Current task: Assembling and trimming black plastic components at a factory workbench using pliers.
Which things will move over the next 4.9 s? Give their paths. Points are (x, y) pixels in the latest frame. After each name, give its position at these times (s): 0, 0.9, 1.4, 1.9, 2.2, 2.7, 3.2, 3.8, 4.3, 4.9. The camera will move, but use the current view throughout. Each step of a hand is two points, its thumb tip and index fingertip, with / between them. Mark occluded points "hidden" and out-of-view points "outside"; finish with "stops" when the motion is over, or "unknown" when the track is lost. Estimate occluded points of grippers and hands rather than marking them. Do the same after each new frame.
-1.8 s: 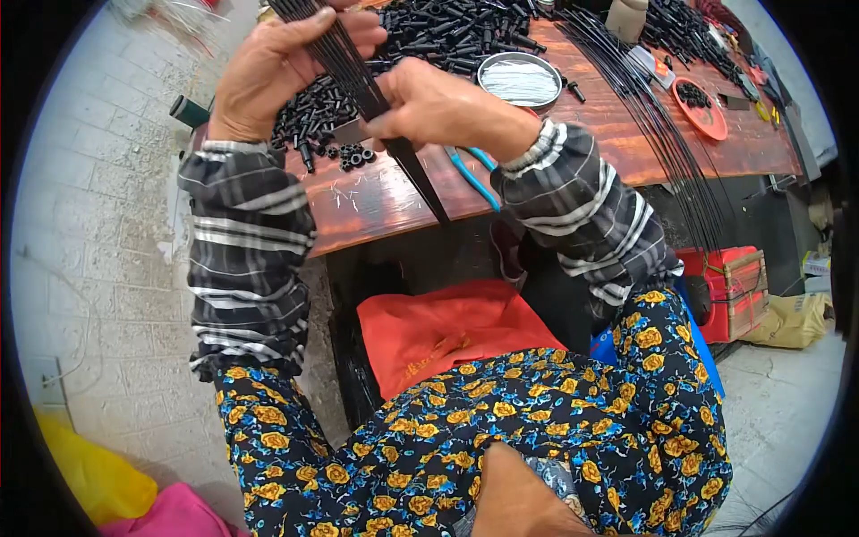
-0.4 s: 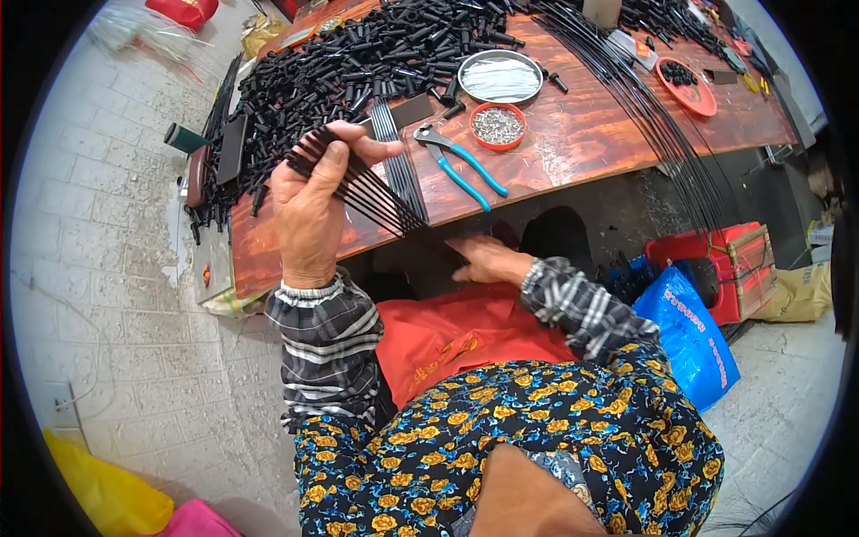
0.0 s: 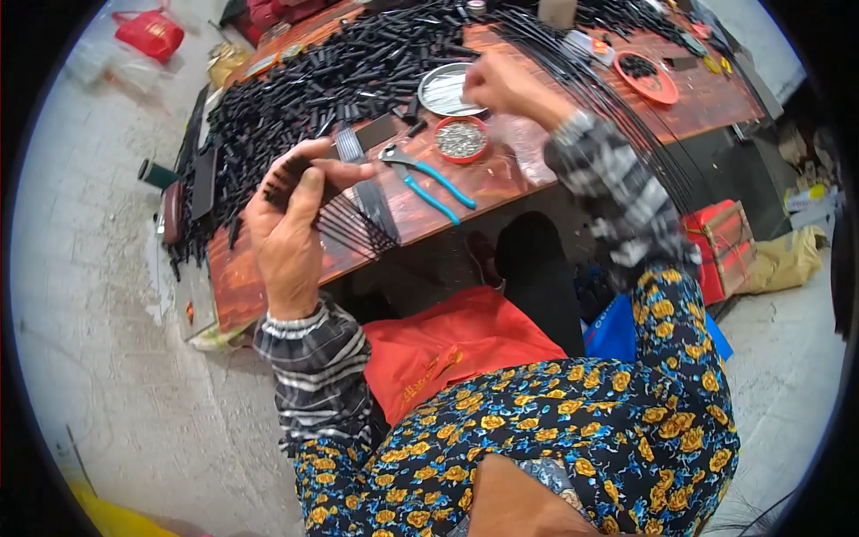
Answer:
bundle of black umbrella ribs: (336, 215) (346, 202) (342, 215) (345, 215) (344, 215) (343, 214) (346, 213) (351, 209) stops
thin silver wire: hidden (443, 92) (340, 133) (317, 133) (313, 136) (310, 135) (319, 128) (323, 126) (324, 128) (315, 134)
left hand: (309, 168)/(329, 143) (322, 143)/(345, 128) (315, 152)/(338, 138) (315, 150)/(336, 136) (315, 151)/(337, 137) (313, 152)/(335, 136) (323, 149)/(343, 134) (341, 147)/(355, 123) (339, 145)/(358, 127) (329, 139)/(354, 138)
right hand: (468, 96)/(468, 93) (438, 85)/(432, 81) (381, 124)/(333, 123) (389, 122)/(321, 126) (377, 115)/(315, 126) (376, 108)/(316, 123) (353, 110)/(330, 112) (375, 95)/(345, 113) (369, 100)/(339, 121) (347, 124)/(326, 123)

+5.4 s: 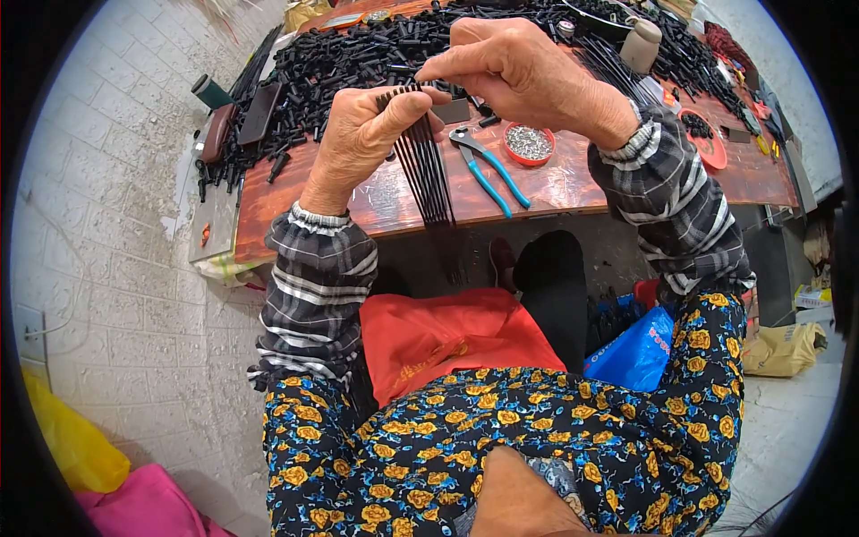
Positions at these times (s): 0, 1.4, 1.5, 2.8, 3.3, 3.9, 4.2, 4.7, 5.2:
bundle of black umbrella ribs: (421, 164) (406, 158) (405, 160) hidden hidden (390, 310) hidden hidden hidden
thin silver wire: (413, 86) (403, 110) (379, 119) hidden hidden (343, 388) hidden hidden hidden
thin silver wire: hidden hidden hidden hidden (465, 112) (428, 110) stops
left hand: (426, 92)/(443, 105) (383, 110)/(416, 76) (382, 107)/(388, 86) unknown
right hand: (450, 77)/(430, 69) (405, 210)/(415, 195) (407, 215)/(413, 198) (537, 97)/(538, 98) (475, 105)/(469, 104) (440, 111)/(426, 106) (449, 108)/(427, 106) (464, 106)/(431, 105) (461, 99)/(433, 102)

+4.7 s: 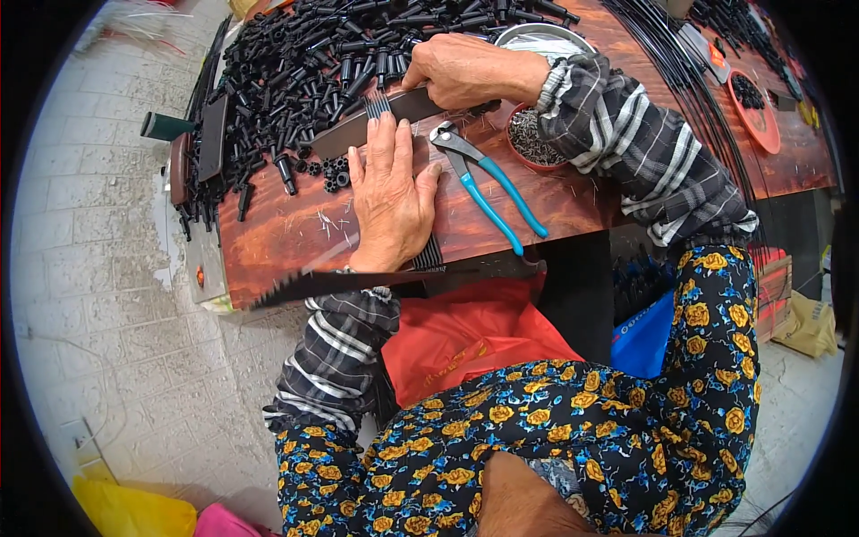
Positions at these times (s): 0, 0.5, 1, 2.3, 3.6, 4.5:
bundle of black umbrella ribs: hidden hidden hidden (398, 353) (365, 275) (382, 315)
thin silver wire: hidden hidden hidden (380, 431) (318, 279) (350, 348)
right hand: (444, 83)/(402, 88) (439, 74)/(403, 83) (422, 83)/(400, 84) (417, 85)/(402, 85) (408, 84)/(401, 84) (406, 88)/(399, 85)

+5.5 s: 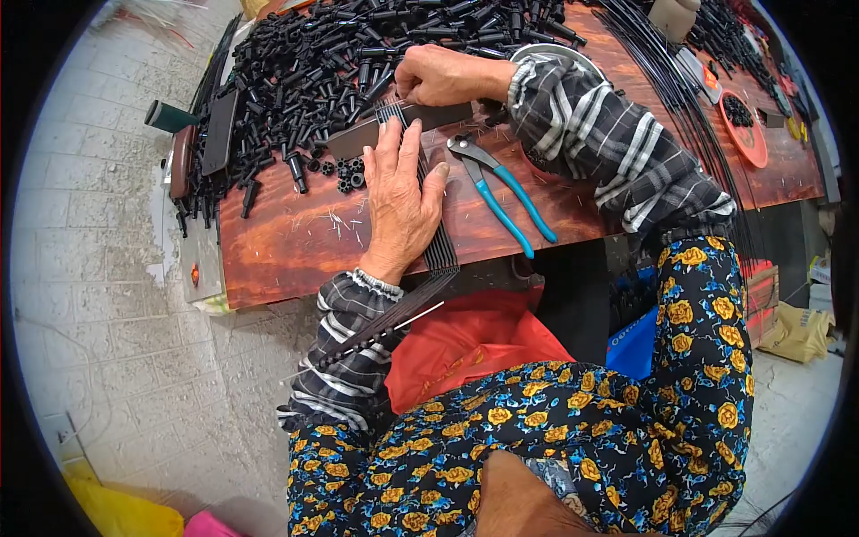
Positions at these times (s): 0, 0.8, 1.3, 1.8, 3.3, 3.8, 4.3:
bundle of black umbrella ribs: (396, 315) (398, 318) (396, 317) (381, 292) hidden hidden hidden
thin silver wire: (378, 337) (393, 347) (385, 341) (348, 313) hidden hidden hidden
right hand: (414, 98)/(405, 96) (403, 100)/(396, 92) (416, 94)/(414, 86) (554, 82)/(554, 72) (448, 94)/(417, 93) (443, 89)/(418, 91) (449, 77)/(416, 85)

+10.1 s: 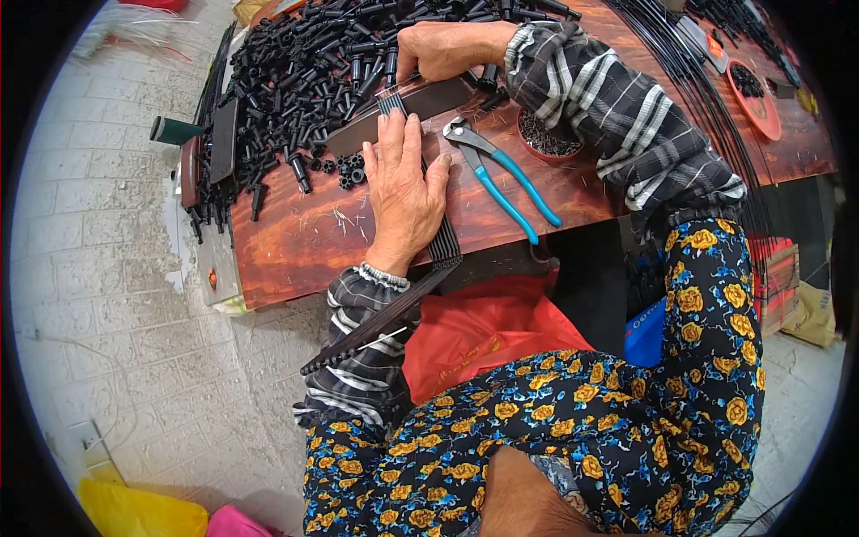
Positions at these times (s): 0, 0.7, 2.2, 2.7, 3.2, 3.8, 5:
bundle of black umbrella ribs: hidden (385, 311) (385, 191) (407, 212) (401, 215) (400, 217) hidden
thin silver wire: hidden (354, 345) (373, 187) (376, 203) (362, 208) (361, 207) hidden
right hand: (431, 71)/(399, 81) (406, 69)/(390, 76) unknown

